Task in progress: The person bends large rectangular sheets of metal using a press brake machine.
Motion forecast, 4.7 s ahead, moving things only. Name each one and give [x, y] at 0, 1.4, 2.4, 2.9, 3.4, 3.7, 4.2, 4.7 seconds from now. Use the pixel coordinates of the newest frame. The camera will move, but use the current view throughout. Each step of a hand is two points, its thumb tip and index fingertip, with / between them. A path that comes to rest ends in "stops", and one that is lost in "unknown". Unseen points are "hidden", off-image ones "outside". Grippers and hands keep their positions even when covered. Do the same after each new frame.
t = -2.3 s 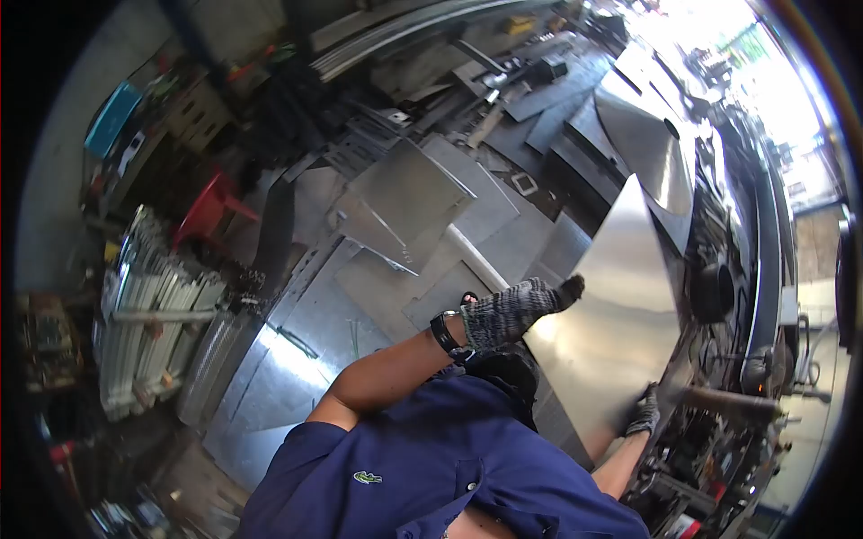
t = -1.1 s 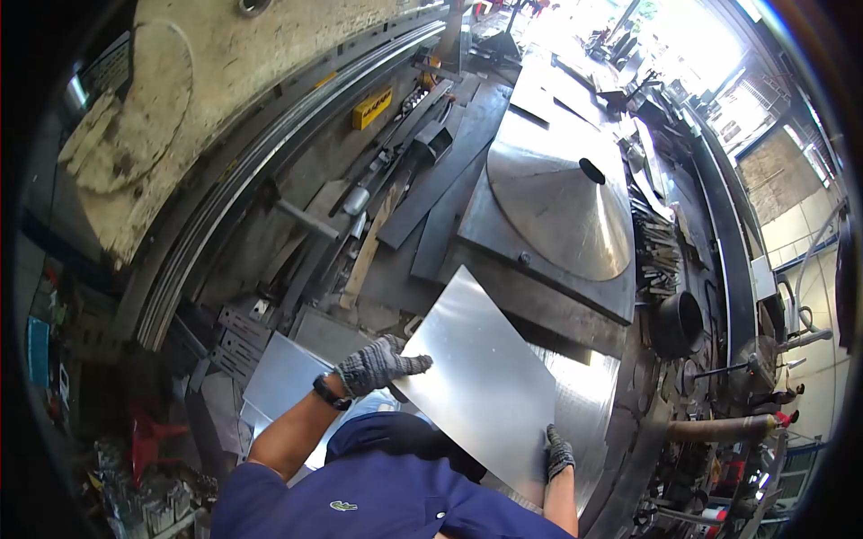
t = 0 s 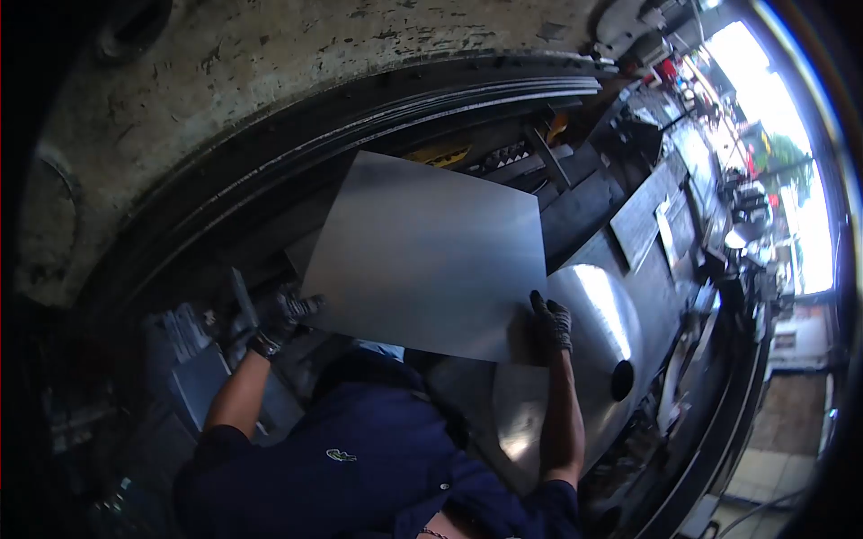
rectangular shiny metal sheet: [431, 259] [458, 159] [445, 165] [433, 179] [424, 166] [421, 164] [412, 168] [412, 168]
left hand: [320, 314]/[324, 295] [412, 236]/[414, 243] [481, 232]/[460, 229] [367, 182]/[360, 168] [352, 143]/[352, 145] [354, 135]/[352, 136] [355, 134]/[354, 141] [352, 133]/[358, 132]
right hand: [536, 296]/[534, 314] [533, 187]/[529, 188] [483, 106]/[481, 114] [482, 103]/[483, 112] [489, 112]/[483, 115] [484, 111]/[480, 111] [485, 116]/[484, 113] [478, 106]/[480, 101]

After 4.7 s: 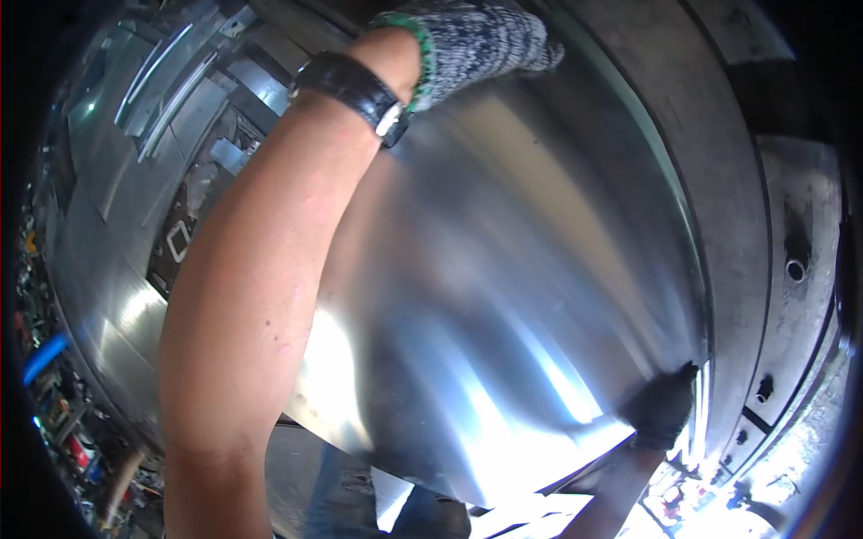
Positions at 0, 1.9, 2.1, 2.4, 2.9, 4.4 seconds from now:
rectangular shiny metal sheet: [499, 276] [493, 273] [500, 268] [499, 269] [560, 305] [579, 330]
left hand: [539, 34]/[555, 63] [502, 31]/[499, 40] [502, 31]/[505, 35] [498, 31]/[509, 31] [472, 18]/[491, 7] [489, 16]/outside
right hand: [670, 371]/[678, 369] [675, 401]/[674, 385] [655, 379]/[683, 371] [649, 384]/[670, 374] [692, 372]/[679, 366] [689, 383]/[692, 371]

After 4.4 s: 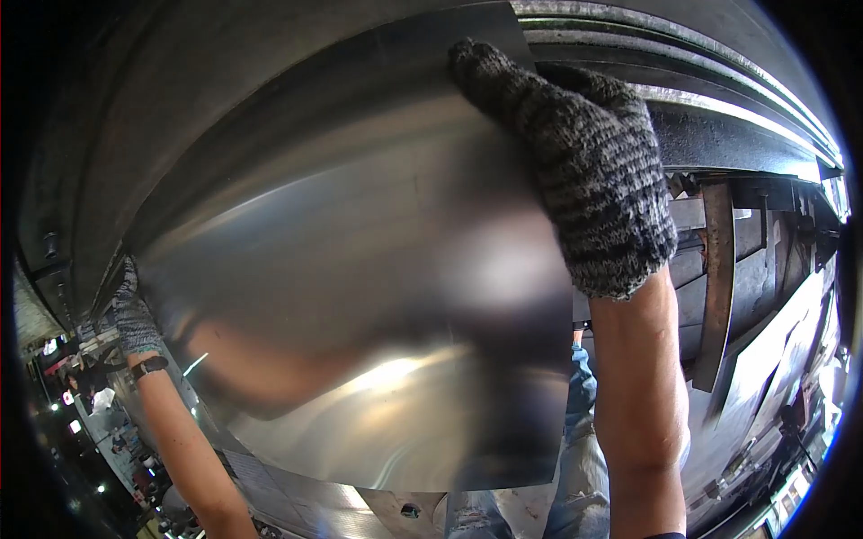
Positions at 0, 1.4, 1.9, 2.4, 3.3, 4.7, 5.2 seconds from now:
rectangular shiny metal sheet: [364, 263] [270, 300] [299, 298] [318, 283] [304, 285] [282, 305] [294, 301]
left hand: [137, 266]/[140, 245] [137, 278]/[136, 259] [137, 269]/[145, 262] [139, 265]/[146, 264] [133, 269]/[146, 265] [124, 277]/[132, 269] [133, 278]/[132, 259]
right hand: [487, 98]/[485, 73] [537, 126]/[525, 73] [605, 89]/[600, 53] [624, 86]/[623, 53] [600, 82]/[587, 46] [614, 94]/[582, 47] [515, 117]/[482, 71]

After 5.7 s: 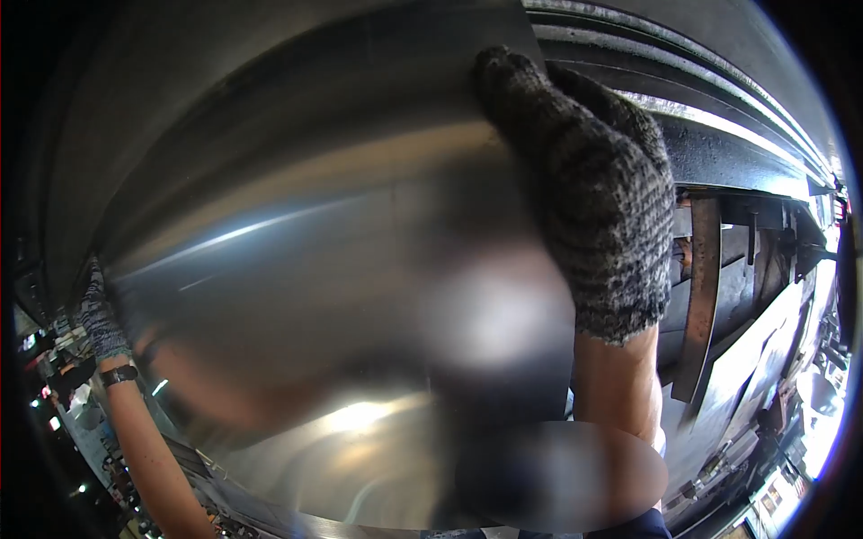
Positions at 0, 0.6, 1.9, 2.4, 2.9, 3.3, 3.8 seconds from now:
rectangular shiny metal sheet: [351, 283] [344, 284] [213, 361] [277, 331] [266, 330] [247, 365] [245, 428]
left hand: [91, 279]/[93, 259] [90, 275]/[90, 257] [92, 270]/[98, 263] [102, 267]/[109, 263] [101, 265]/[108, 253] [83, 269]/[95, 260] [147, 458]/[148, 440]
right hand: [537, 135]/[488, 72] [525, 143]/[489, 88] [570, 121]/[529, 70] [604, 89]/[608, 54] [594, 98]/[595, 57] [584, 99]/[558, 55] [569, 295]/[557, 357]

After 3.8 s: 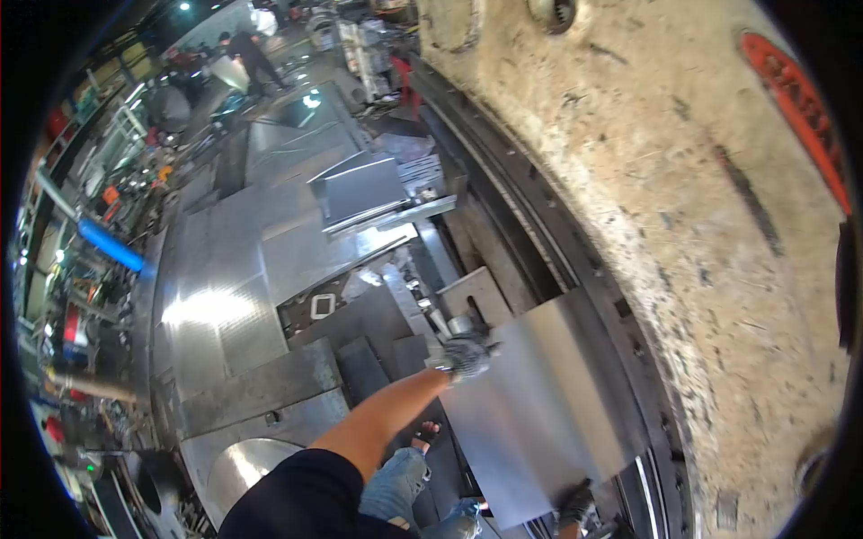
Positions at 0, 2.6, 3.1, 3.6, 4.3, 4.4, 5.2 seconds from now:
rectangular shiny metal sheet: [539, 411] hidden [583, 435] [560, 438] [545, 429] [549, 427] [559, 414]

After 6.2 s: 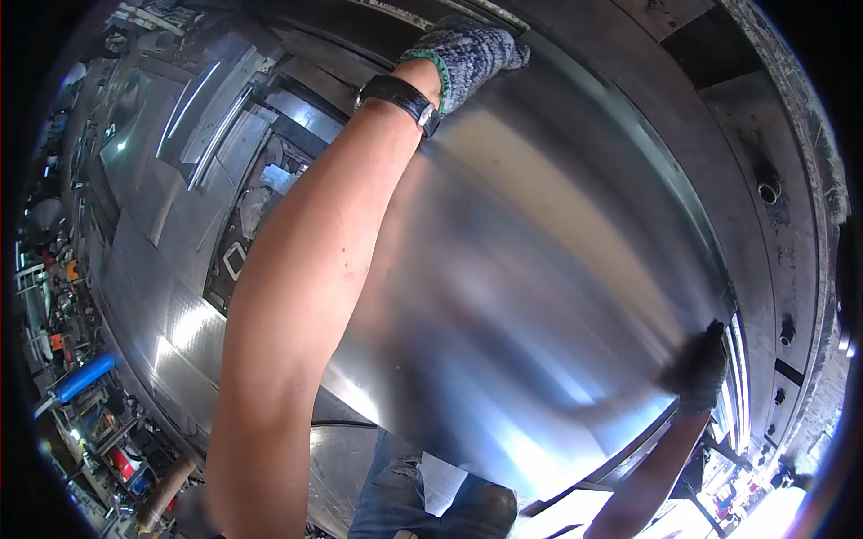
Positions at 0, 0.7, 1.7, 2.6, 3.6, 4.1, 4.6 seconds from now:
rectangular shiny metal sheet: [519, 276] [505, 267] [503, 267] [495, 258] [584, 313] [584, 310] [585, 304]
left hand: [522, 57]/[508, 54] [506, 50]/[508, 60] [500, 57]/[509, 53] [496, 68]/[519, 55] [423, 3]/outside [412, 7]/[425, 1] [431, 7]/[434, 1]
right hand: [715, 327]/[702, 353] [721, 328]/[708, 357] [704, 339]/[711, 335] [708, 331]/[712, 327] [707, 341]/[715, 324] [706, 352]/[715, 335] [708, 347]/[717, 331]

